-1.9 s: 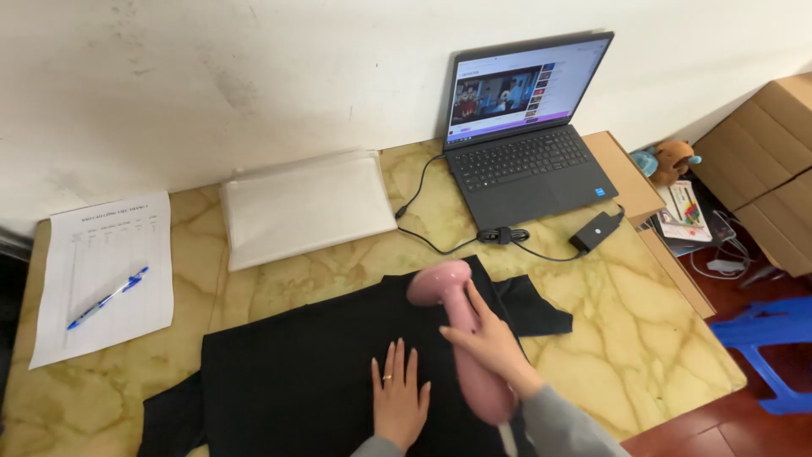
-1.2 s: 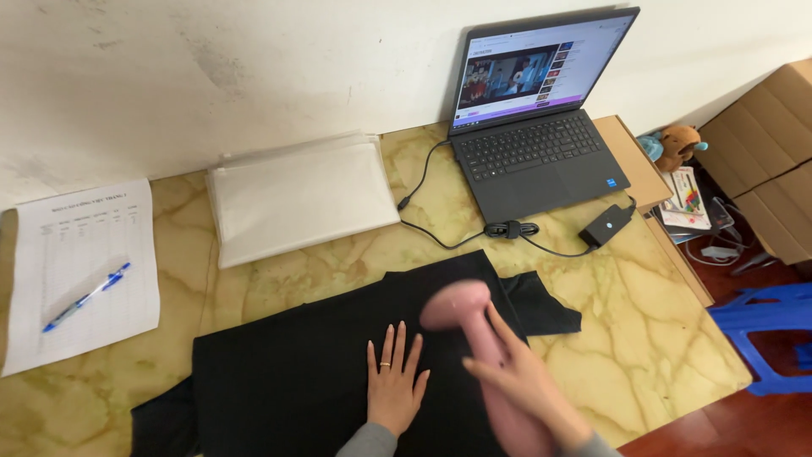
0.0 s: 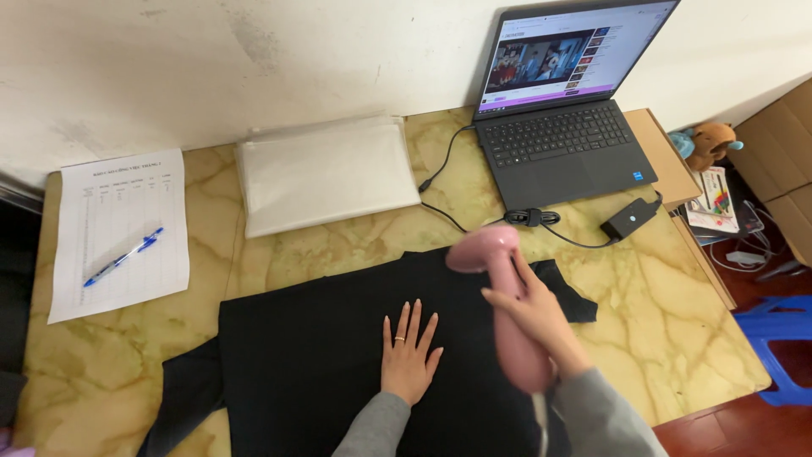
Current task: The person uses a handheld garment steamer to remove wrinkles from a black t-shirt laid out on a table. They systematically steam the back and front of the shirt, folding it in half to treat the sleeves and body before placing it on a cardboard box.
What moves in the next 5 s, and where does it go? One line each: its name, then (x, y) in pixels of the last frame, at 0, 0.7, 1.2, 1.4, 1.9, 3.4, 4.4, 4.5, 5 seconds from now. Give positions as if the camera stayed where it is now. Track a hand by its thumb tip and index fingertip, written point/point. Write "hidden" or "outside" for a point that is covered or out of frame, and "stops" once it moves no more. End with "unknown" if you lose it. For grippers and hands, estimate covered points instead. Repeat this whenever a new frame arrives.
pink handheld garment steamer: (510, 305) (510, 314) (470, 375) (447, 359) (433, 345) (405, 342) (396, 357) (384, 343) (370, 354)
left hand: (442, 349)/(437, 314) (430, 352)/(424, 315) (419, 386)/(404, 351) (417, 389)/(405, 353) (419, 394)/(407, 357) (398, 396)/(368, 364) (397, 398)/(369, 365) (398, 399)/(369, 366) (349, 388)/(324, 359)
right hand: (486, 292)/(514, 245) (488, 302)/(516, 254) (446, 377)/(460, 309) (423, 356)/(441, 291) (410, 343)/(429, 281) (373, 335)/(399, 273) (368, 340)/(384, 286) (358, 327)/(376, 275) (341, 341)/(359, 286)

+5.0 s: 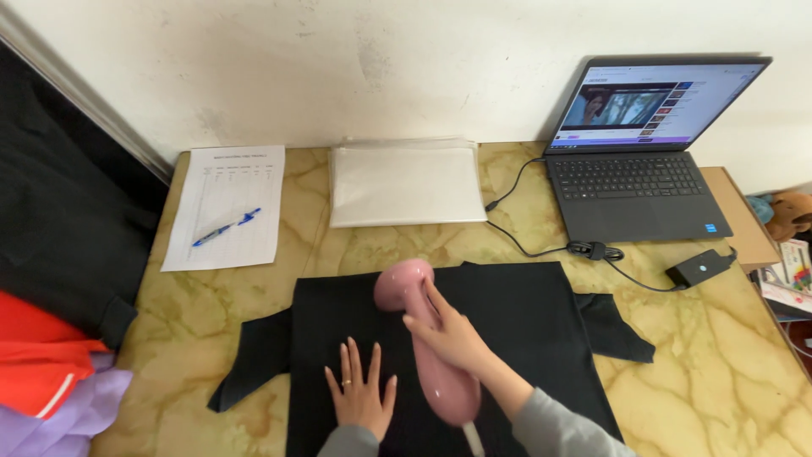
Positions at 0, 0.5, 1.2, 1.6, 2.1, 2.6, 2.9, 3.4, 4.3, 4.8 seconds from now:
pink handheld garment steamer: (430, 338) (437, 365) (376, 382) (347, 352) (330, 393) (329, 335) (298, 414) (310, 325) outside outside
left hand: (394, 379)/(376, 345) (381, 364)/(390, 361) (387, 368)/(388, 360) (356, 339)/(359, 336) (335, 386)/(341, 385) (337, 320)/(349, 328) (309, 402)/(316, 380) (319, 310)/(333, 320) outside/(331, 452) outside
right hand: (408, 319)/(426, 277) (418, 357)/(442, 305) (507, 358)/(517, 328) (508, 361)/(517, 331) (510, 363)/(518, 333) (510, 363)/(518, 333) (510, 362)/(518, 333) (514, 365)/(521, 335) (511, 363)/(518, 334) (518, 368)/(523, 340)

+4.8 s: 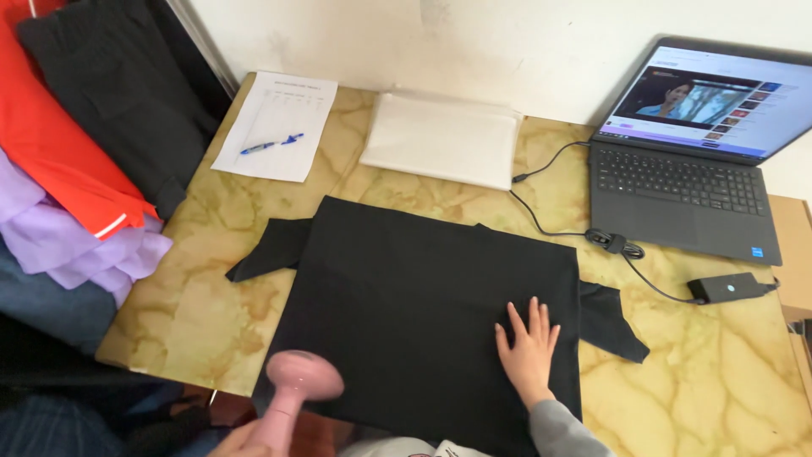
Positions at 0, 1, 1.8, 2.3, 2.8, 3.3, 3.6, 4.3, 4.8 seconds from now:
pink handheld garment steamer: (278, 421) (355, 403) outside (432, 405) (439, 435) (433, 431) outside outside (532, 396)
left hand: (298, 355)/(282, 352) (391, 373)/(385, 380) outside (448, 388)/(449, 402) (458, 423)/(453, 421) (459, 397)/(453, 409) (462, 411)/(455, 428) outside (558, 388)/(546, 385)
right hand: (500, 329)/(513, 304) (552, 358)/(565, 334) (571, 362)/(585, 338) (576, 367)/(586, 344) (576, 364)/(585, 343) (596, 352)/(605, 328) (601, 348)/(611, 323) stops

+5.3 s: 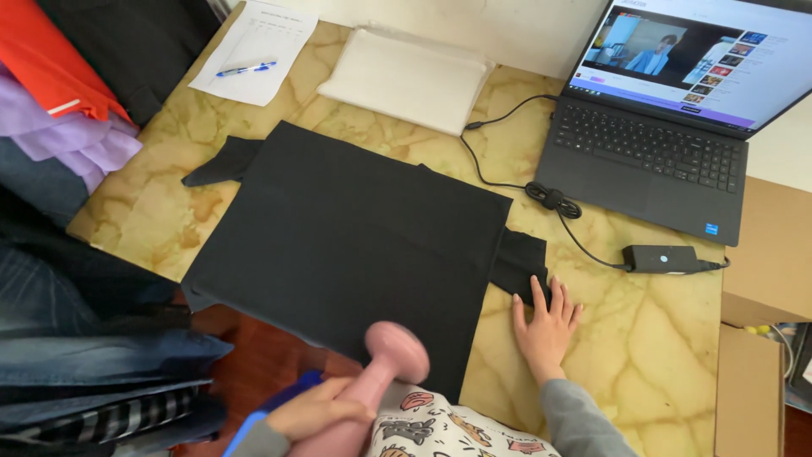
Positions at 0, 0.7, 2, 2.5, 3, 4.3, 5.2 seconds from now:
pink handheld garment steamer: (358, 404) (395, 384) (419, 322) (383, 352) (370, 352) (355, 299) (266, 279)
left hand: (375, 412)/(383, 395) (414, 383)/(413, 387) (436, 315)/(436, 320) (404, 335)/(403, 363) (402, 339)/(403, 352) (366, 281)/(373, 287) (276, 262)/(291, 270)
right hand: (517, 299)/(532, 279) (517, 301)/(533, 280) (519, 299)/(535, 278) (519, 299)/(536, 278) (519, 299)/(535, 278) (522, 300)/(538, 279) (500, 291)/(509, 274)

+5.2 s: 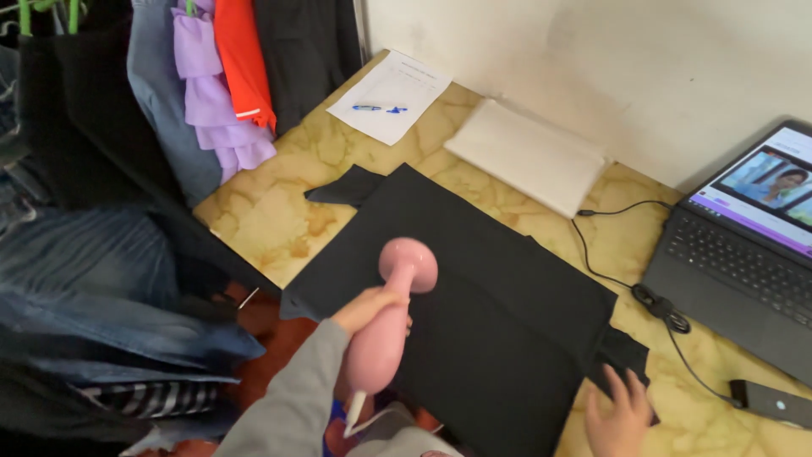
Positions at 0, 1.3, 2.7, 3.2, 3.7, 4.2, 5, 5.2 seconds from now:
pink handheld garment steamer: (388, 312) (329, 305) (423, 301) (366, 337) (369, 281) (285, 341) (276, 297) (249, 320)
left hand: (405, 300)/(409, 309) (337, 310)/(340, 316) (443, 300)/(440, 304) (388, 337)/(386, 348) (380, 276)/(384, 286) (298, 345)/(307, 344) (293, 283)/(298, 294) (265, 317)/(268, 331)
right hand: (593, 382)/(607, 368) (501, 366)/(516, 347) (500, 363)/(514, 345) (500, 365)/(515, 346) (501, 366)/(516, 347) (503, 367)/(518, 350) (465, 338)/(474, 315) (464, 336)/(474, 314)

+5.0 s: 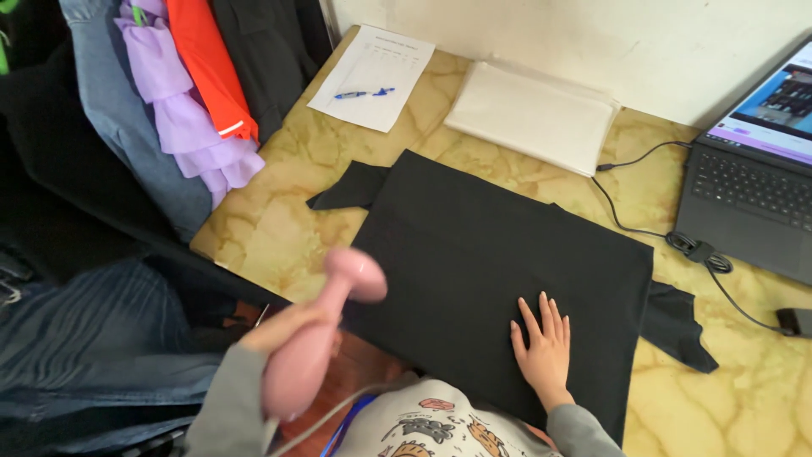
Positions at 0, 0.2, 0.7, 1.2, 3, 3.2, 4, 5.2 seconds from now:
pink handheld garment steamer: (318, 330) (296, 363) (370, 266) (331, 349) hidden (417, 331) (386, 365) (541, 373)
left hand: (334, 312)/(339, 320) (314, 357)/(318, 369) (383, 255)/(388, 271) (341, 355)/(344, 359) unknown

